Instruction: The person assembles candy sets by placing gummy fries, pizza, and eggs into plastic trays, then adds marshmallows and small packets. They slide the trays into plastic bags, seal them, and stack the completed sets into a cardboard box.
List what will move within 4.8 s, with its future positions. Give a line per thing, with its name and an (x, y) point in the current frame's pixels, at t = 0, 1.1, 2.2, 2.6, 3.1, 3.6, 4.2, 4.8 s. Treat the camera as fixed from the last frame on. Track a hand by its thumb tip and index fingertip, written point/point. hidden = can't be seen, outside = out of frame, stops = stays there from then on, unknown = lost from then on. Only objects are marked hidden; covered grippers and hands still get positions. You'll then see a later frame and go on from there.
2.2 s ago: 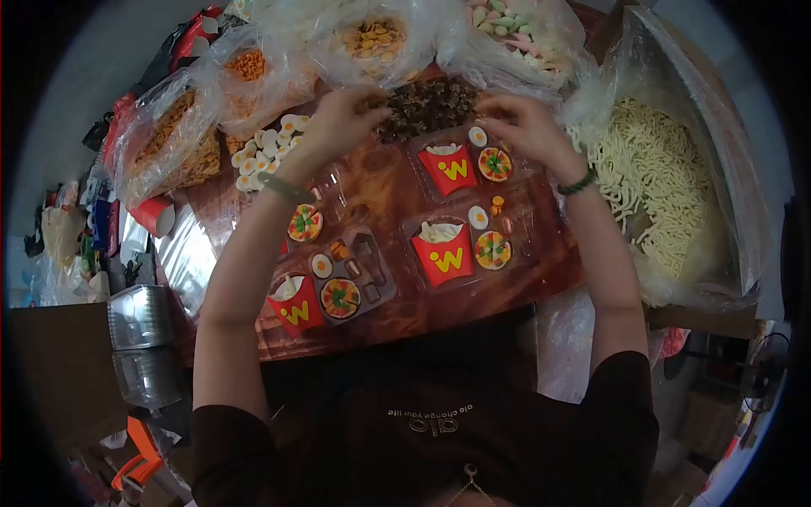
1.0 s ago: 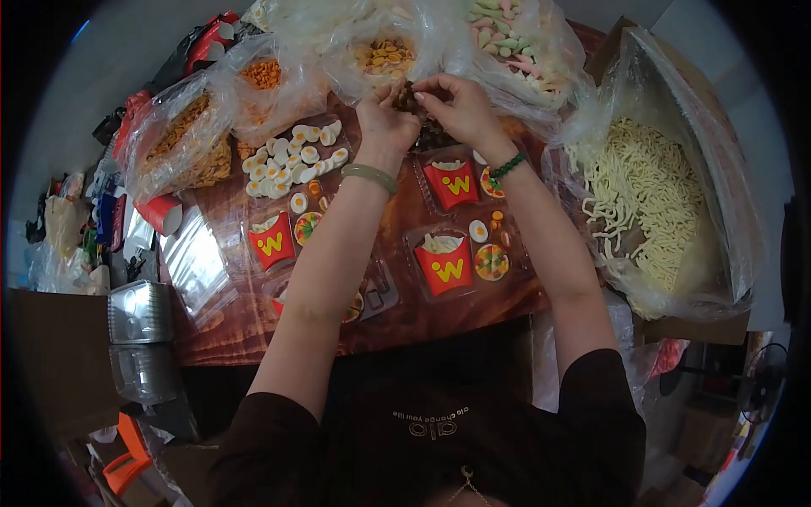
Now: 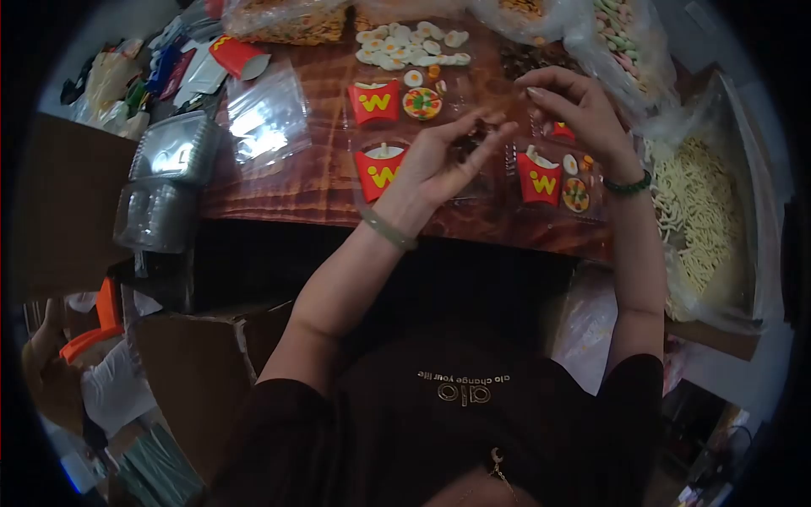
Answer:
handful of brown cola gummies: (469, 142) (423, 224) (446, 192) (426, 195) (423, 171) (457, 181) (490, 189) (555, 229)
brown cola gummy: (521, 91) (468, 186) stops
brown cola gummy: hidden hidden (456, 160) (446, 106) stops
brown cola gummy: hidden hidden hidden hidden hidden (461, 154) (512, 148) (597, 211)
left hand: (467, 115)/(487, 111) (423, 199)/(434, 188) (447, 169)/(454, 154) (429, 165)/(440, 151) (403, 139)/(438, 136) (441, 135)/(478, 141) (502, 153)/(522, 159) (571, 202)/(580, 214)
right hand: (533, 95)/(524, 91) (470, 177)/(473, 166) (466, 157)/(466, 151) (444, 96)/(445, 88) (452, 105)/(453, 93) (471, 160)/(468, 150) (518, 156)/(515, 150) (603, 207)/(602, 205)

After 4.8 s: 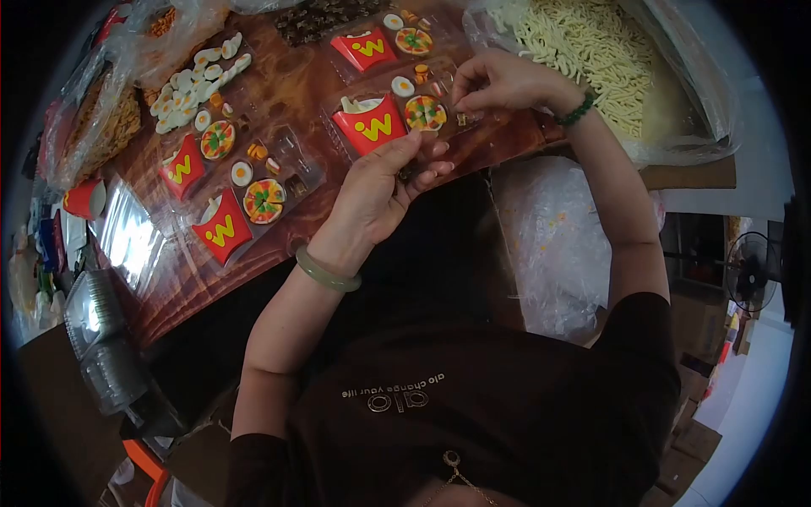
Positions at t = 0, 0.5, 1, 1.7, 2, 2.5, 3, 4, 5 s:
handful of brown cola gummies: (408, 171) (398, 168) (397, 168) (394, 172) (376, 140) (289, 10) hidden hidden hidden
brown cola gummy: (460, 117) (444, 110) (444, 105) (453, 113) (458, 115) (458, 115) (458, 115) hidden hidden
left hand: (408, 132)/(430, 135) (395, 138)/(412, 134) (395, 139)/(411, 134) (393, 139)/(408, 136) (367, 109)/(392, 103) outside outside outside outside
right hand: (459, 110)/(459, 107) (455, 112)/(456, 103) (451, 104)/(453, 99) (465, 112)/(459, 102) (475, 99)/(469, 87) (508, 104)/(510, 92) (507, 105)/(504, 93) outside outside

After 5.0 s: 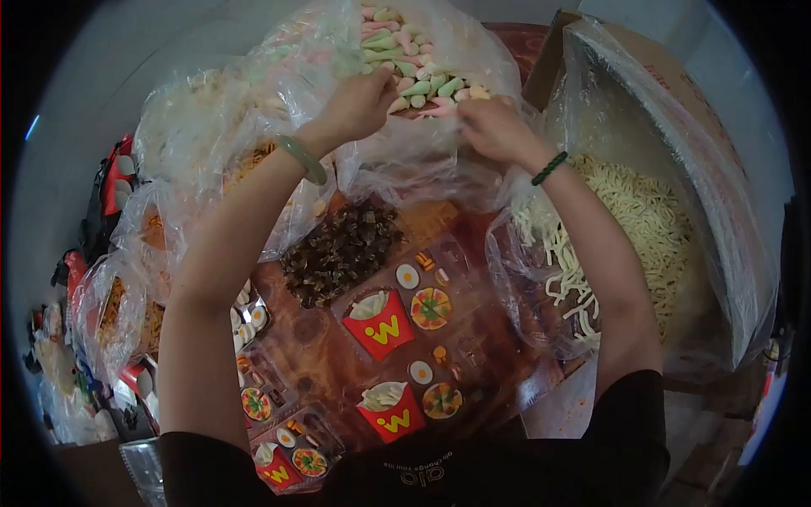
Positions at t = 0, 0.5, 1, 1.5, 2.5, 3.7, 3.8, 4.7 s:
plastic bag of pastel marshmallows: (416, 79) (402, 71) (399, 80) (397, 85) (416, 129) stops
green cone marshmallow: hidden hidden hidden hidden hidden (447, 240) (449, 254) (452, 265)
pale yellow cone marshmallow: hidden hidden hidden hidden hidden (384, 170) (391, 210) (325, 318)
green cone marshmallow: hidden hidden hidden hidden hidden (378, 209) (385, 246) (327, 355)
left hand: (396, 106)/(388, 96) (355, 40)/(317, 10) (302, 17)/(301, 19) (276, 53)/(295, 38) (397, 119)/(393, 99) (356, 185)/(386, 176) (363, 221)/(394, 213) (306, 338)/(329, 311)
right hand: (463, 143)/(469, 132) (439, 140)/(442, 122) (436, 67)/(431, 57) (325, 83)/(318, 74) (413, 142)/(430, 133) (463, 250)/(470, 241) (462, 273)/(469, 265) (432, 144)/(443, 115)

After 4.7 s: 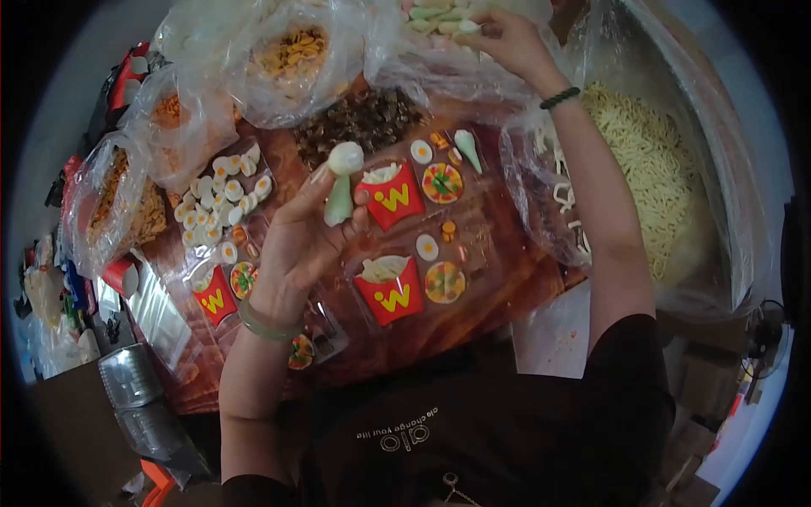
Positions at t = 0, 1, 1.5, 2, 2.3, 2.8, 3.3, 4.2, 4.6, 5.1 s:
pale yellow cone marshmallow: (345, 158) (273, 268) (263, 241) stops
green cone marshmallow: (338, 203) (303, 341) (266, 375) (276, 358) (304, 309) (314, 315) stops
green cone marshmallow: (461, 27) hidden hidden hidden (474, 246) stops
left hand: (322, 174)/(348, 156) (277, 344)/(288, 321) (243, 381)/(245, 356) (240, 379)/(247, 344) (224, 390)/(220, 363) (192, 438)/(186, 427) (240, 474)/(205, 468) (128, 447)/(114, 445) (209, 472)/(184, 449) (230, 476)/(196, 446)
right hand: (463, 37)/(475, 18) (284, 275)/(268, 234) (244, 239)/(254, 207) (282, 374)/(273, 364) (316, 337)/(316, 329) (291, 457)/(282, 454) (217, 476)/(205, 453) (283, 490)/(246, 474) (284, 489)/(251, 472) (293, 488)/(270, 469)

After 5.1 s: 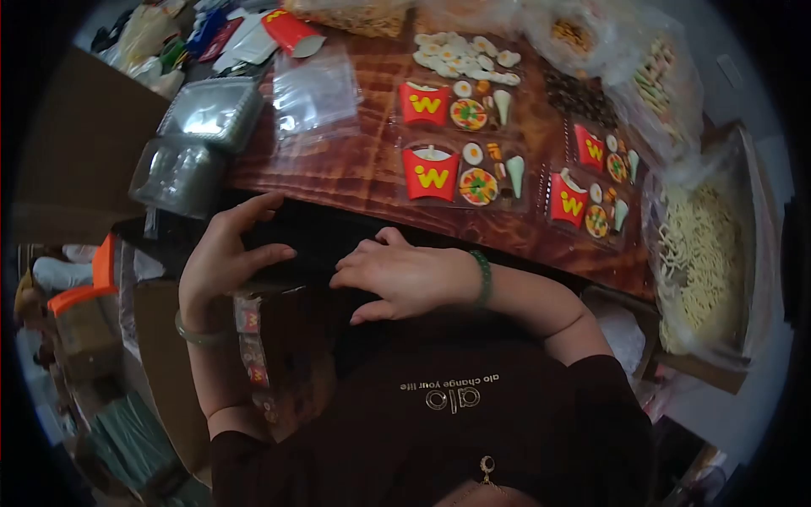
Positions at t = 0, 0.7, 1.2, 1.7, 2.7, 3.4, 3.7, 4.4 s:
clear plastic tray lid: hidden hidden (180, 116) (177, 118) (142, 134) (467, 166) (457, 178) (445, 180)
left hand: (290, 258)/(280, 195) (299, 252)/(296, 205) (225, 249)/(197, 204) (207, 197)/(166, 166) (146, 138)/(98, 147) (429, 135)/(425, 130) (386, 164)/(378, 140) (316, 118)/(314, 112)
right hand: (361, 322)/(342, 286) (327, 291)/(313, 265) (226, 165)/(224, 140) (213, 137)/(225, 124) (209, 87)/(216, 86) (476, 213)/(451, 128) (469, 222)/(442, 148) (460, 230)/(437, 160)

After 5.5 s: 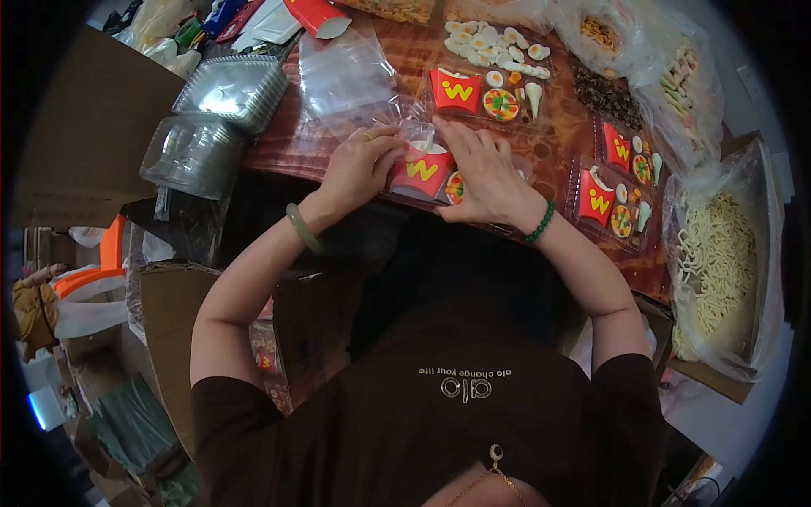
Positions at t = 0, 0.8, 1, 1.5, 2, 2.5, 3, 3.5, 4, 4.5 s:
clear tray of gummy candies: (450, 177) (428, 163) (409, 154) (483, 274) (505, 260) (508, 250) (499, 248) (480, 259) (472, 264) (459, 255)
green cone marshmallow: hidden (473, 194) (468, 190) (481, 255) (516, 229) (525, 215) (508, 209) (498, 227) (486, 233) (481, 236)
clear plastic tray lid: (450, 175) (427, 163) (408, 155) (486, 281) (509, 264) (512, 253) (503, 250) (485, 263) (476, 267) (464, 261)
clear self-seal plastic bag: (367, 133) (399, 150) (395, 153) (490, 275) (512, 262) (518, 250) (509, 245) (493, 261) (483, 270) (473, 271)
left hand: (396, 154)/(401, 140) (403, 151)/(408, 129) (456, 201)/(471, 183) (436, 201)/(454, 193) (477, 187)/(482, 182) (490, 170)/(498, 169) (469, 182)/(473, 173) (466, 213)/(473, 182) (424, 208)/(425, 170) (441, 272)/(457, 230)
right hand: (444, 203)/(438, 131) (476, 224)/(467, 151) (470, 209)/(467, 155) (519, 210)/(529, 206) (490, 191)/(493, 180) (496, 171)/(493, 158) (666, 148)/(648, 131) (526, 221)/(521, 206) (522, 244)/(525, 245) (538, 229)/(522, 227)

